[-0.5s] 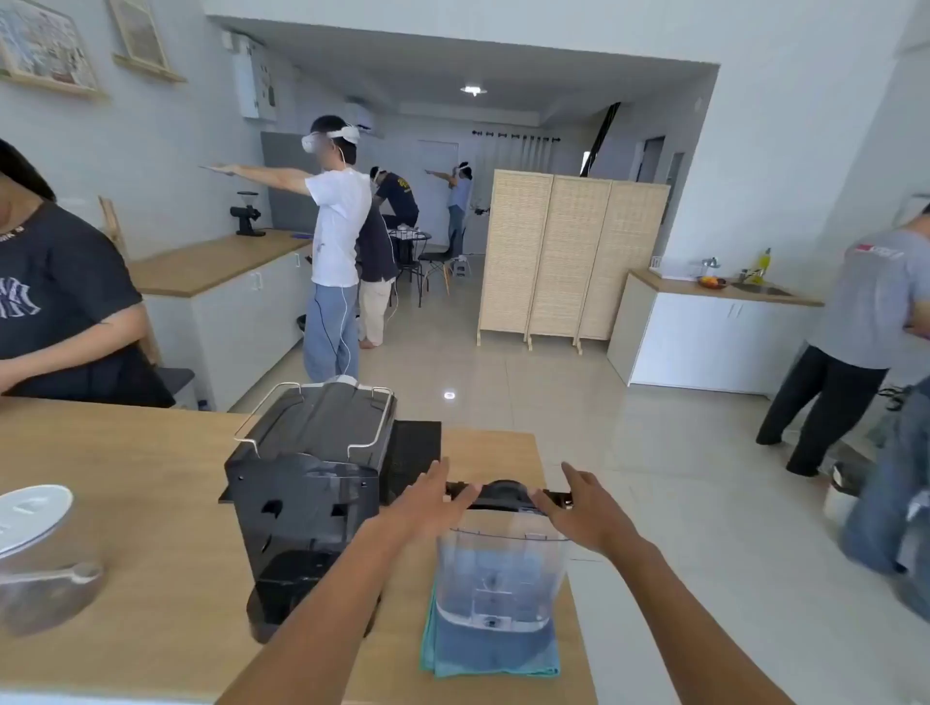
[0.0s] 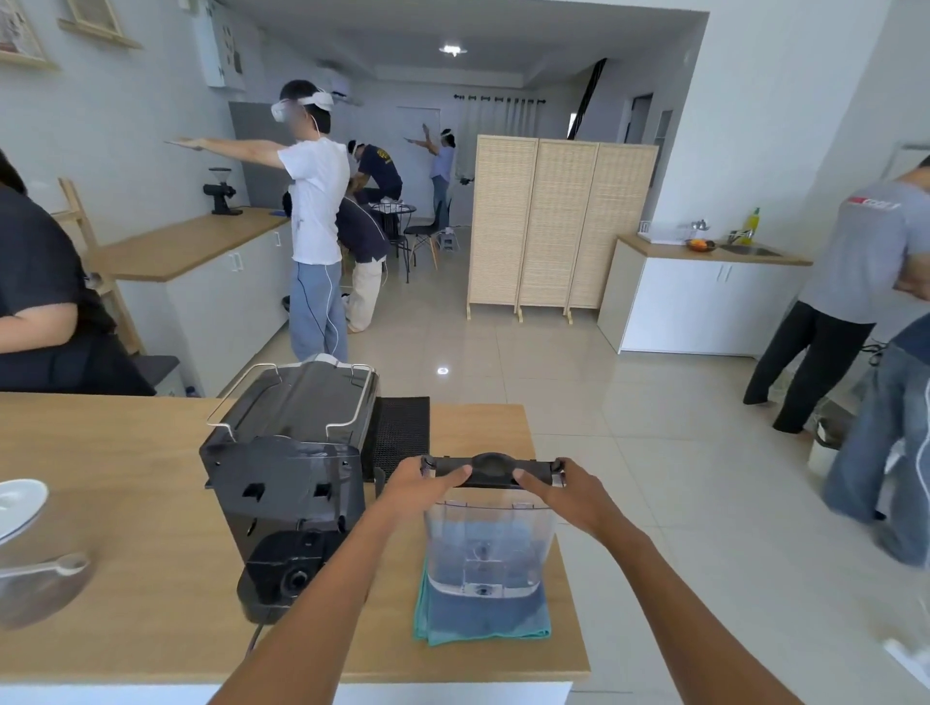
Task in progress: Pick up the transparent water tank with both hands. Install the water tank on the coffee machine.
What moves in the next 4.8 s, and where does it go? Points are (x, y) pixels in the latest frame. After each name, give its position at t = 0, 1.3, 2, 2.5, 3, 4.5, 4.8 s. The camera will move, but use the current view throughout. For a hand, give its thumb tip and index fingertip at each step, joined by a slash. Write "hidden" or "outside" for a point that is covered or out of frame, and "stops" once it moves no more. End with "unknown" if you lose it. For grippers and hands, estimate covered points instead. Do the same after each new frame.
transparent water tank with black lid: (488, 529) (489, 526) (488, 524) (488, 529) (490, 528) (336, 512) (272, 516)
left hand: (469, 468)/(457, 470) (455, 450)/(445, 430) (445, 431)/(431, 410) (466, 478)/(442, 431) (476, 505)/(429, 434) (308, 507)/(238, 405) (247, 503)/(177, 411)
right hand: (516, 470)/(538, 473) (543, 418)/(553, 436) (540, 421)/(552, 419) (528, 487)/(541, 441) (521, 505)/(547, 443) (381, 502)/(434, 406) (316, 508)/(380, 414)

